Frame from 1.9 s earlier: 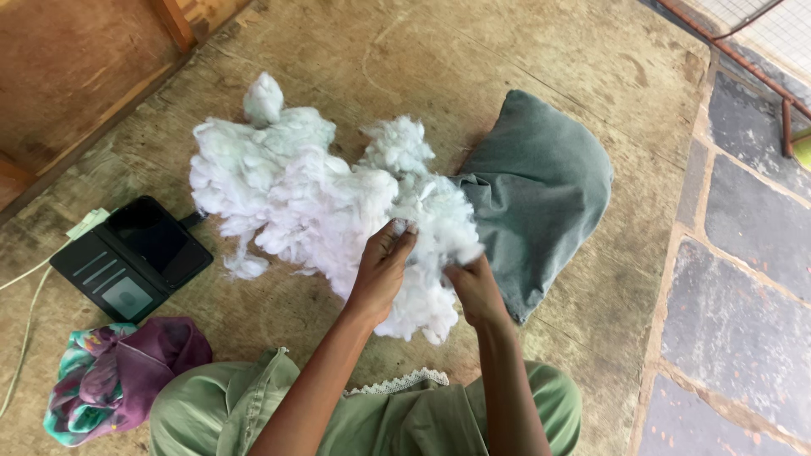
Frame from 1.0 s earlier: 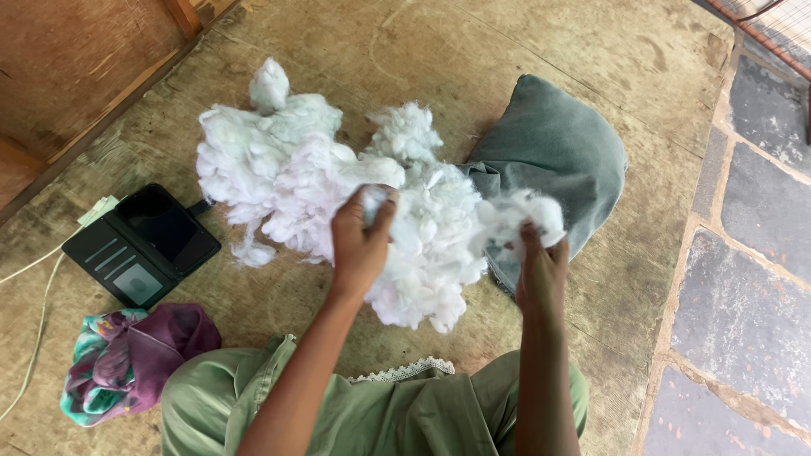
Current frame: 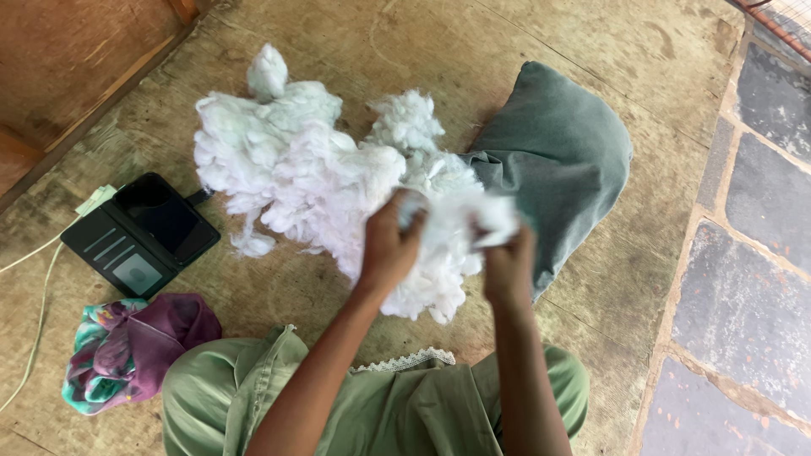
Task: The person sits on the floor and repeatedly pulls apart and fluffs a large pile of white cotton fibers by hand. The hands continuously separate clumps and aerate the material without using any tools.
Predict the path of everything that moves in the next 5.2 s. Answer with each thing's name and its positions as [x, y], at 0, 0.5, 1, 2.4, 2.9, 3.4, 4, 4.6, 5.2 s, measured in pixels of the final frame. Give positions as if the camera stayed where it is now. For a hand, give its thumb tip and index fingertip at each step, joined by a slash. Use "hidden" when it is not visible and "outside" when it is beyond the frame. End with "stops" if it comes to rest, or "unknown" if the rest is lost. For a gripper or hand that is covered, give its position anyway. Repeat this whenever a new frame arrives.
left hand: [427, 212]/[431, 209] [424, 196]/[419, 190] [430, 204]/[429, 193] [437, 180]/[412, 158] [429, 197]/[424, 174] [449, 194]/[419, 156] [405, 264]/[362, 231] [375, 248]/[350, 218] [385, 217]/[390, 226]
right hand: [483, 220]/[474, 209] [451, 232]/[455, 218] [499, 212]/[493, 207] [464, 223]/[498, 196] [469, 239]/[467, 240] [520, 195]/[515, 187] [400, 300]/[424, 243] [551, 239]/[544, 227] [459, 300]/[465, 298]

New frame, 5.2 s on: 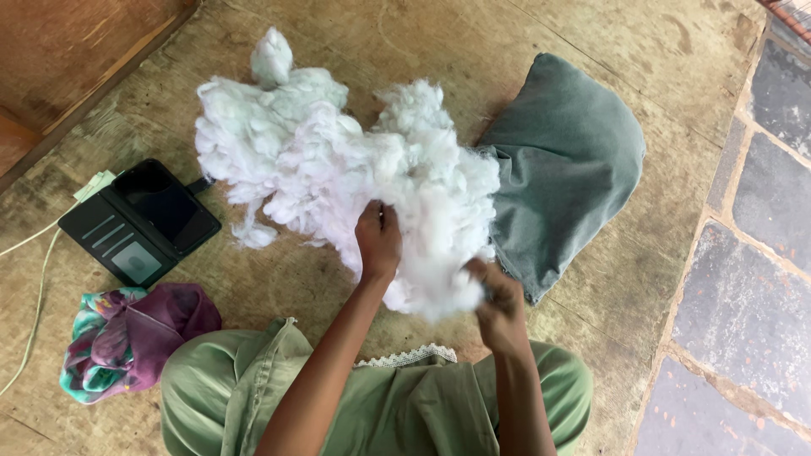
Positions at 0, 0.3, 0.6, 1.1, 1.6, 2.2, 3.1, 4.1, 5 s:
left hand: [390, 206]/[395, 215] [431, 221]/[432, 227] [415, 200]/[407, 226] [436, 207]/[437, 205] [424, 187]/[426, 199] [414, 204]/[411, 210] [407, 190]/[404, 182] [453, 208]/[454, 204] [472, 215]/[465, 201]
right hand: [464, 294]/[471, 293] [453, 266]/[446, 251] [437, 290]/[437, 288] [465, 274]/[477, 207] [435, 334]/[443, 294] [444, 355]/[444, 325] [446, 330]/[458, 298] [479, 238]/[501, 198] [480, 230]/[488, 217]

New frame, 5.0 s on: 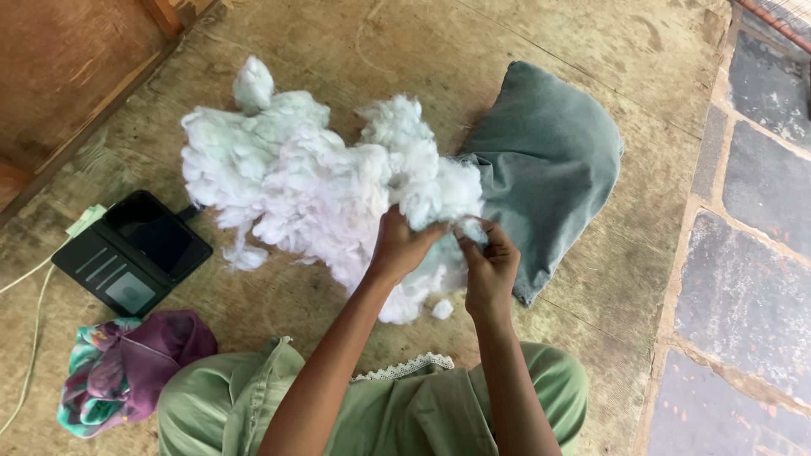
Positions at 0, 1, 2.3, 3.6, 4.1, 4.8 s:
left hand: [450, 222]/[444, 209] [425, 188]/[399, 168] [426, 191]/[427, 200] [423, 233]/[425, 227] [415, 204]/[403, 176] [396, 189]/[397, 171]
right hand: [460, 237]/[466, 223] [457, 258]/[454, 253] [469, 199]/[464, 181] [474, 205]/[478, 183] [515, 195]/[513, 185] [488, 201]/[486, 199]

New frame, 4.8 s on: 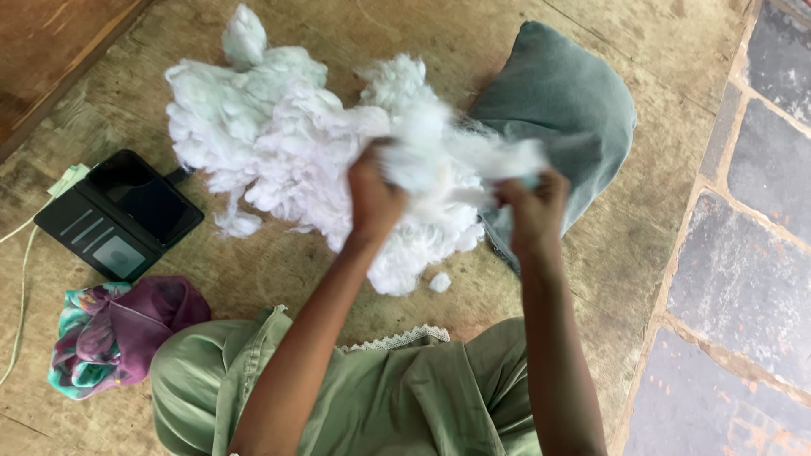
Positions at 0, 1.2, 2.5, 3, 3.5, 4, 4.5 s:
left hand: [405, 162]/[407, 142] [448, 211]/[446, 201] [431, 183]/[433, 176] [448, 187]/[448, 185] [464, 200]/[472, 192] [464, 198]/[457, 178] [459, 213]/[460, 190]
right hand: [501, 178]/[500, 176] [456, 224]/[460, 228] [475, 229]/[479, 234] [492, 214]/[499, 206] [470, 209]/[472, 190] [487, 200]/[493, 175] [477, 209]/[482, 185]

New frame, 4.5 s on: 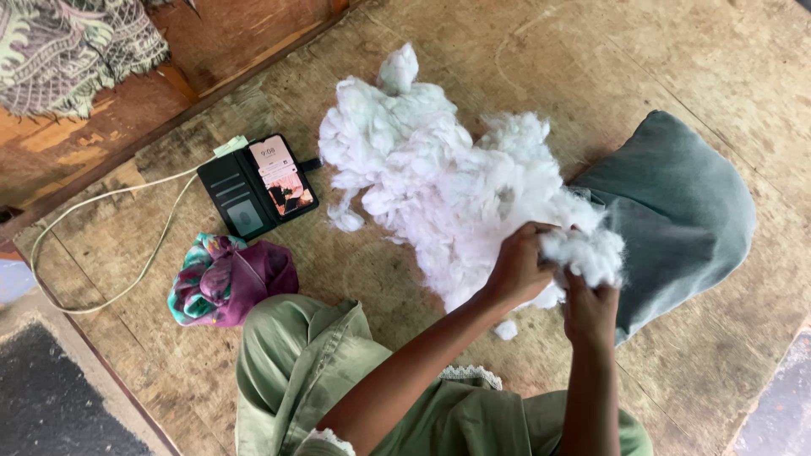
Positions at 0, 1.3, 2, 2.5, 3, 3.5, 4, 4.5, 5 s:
left hand: [552, 264]/[559, 242] [494, 261]/[496, 241] [461, 244]/[456, 218] [509, 260]/[509, 231] [530, 287]/[528, 255] [529, 289]/[535, 282] [501, 271]/[499, 239] [540, 186]/[552, 167] [548, 143]/[555, 129]
right hand: [569, 266]/[579, 245] [538, 286]/[534, 265] [580, 316]/[584, 299] [570, 291]/[573, 278] [564, 287]/[571, 278] [524, 297]/[533, 274] [701, 249]/[702, 227] [532, 291]/[559, 237] [550, 280]/[595, 228]

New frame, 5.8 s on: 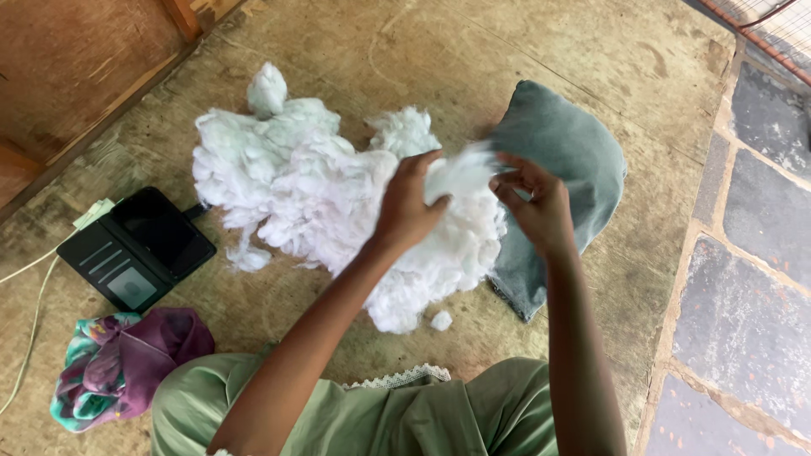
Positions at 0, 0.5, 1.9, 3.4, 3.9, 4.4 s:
left hand: [449, 195]/[441, 150] [447, 226]/[443, 212] [454, 298]/[453, 297] [436, 270]/[424, 256] [433, 240]/[444, 243] [393, 215]/[376, 181]
right hand: [519, 174]/[518, 167] [494, 224]/[493, 209] [490, 251]/[493, 261] [454, 266]/[445, 264] [487, 234]/[480, 218] [419, 248]/[428, 212]

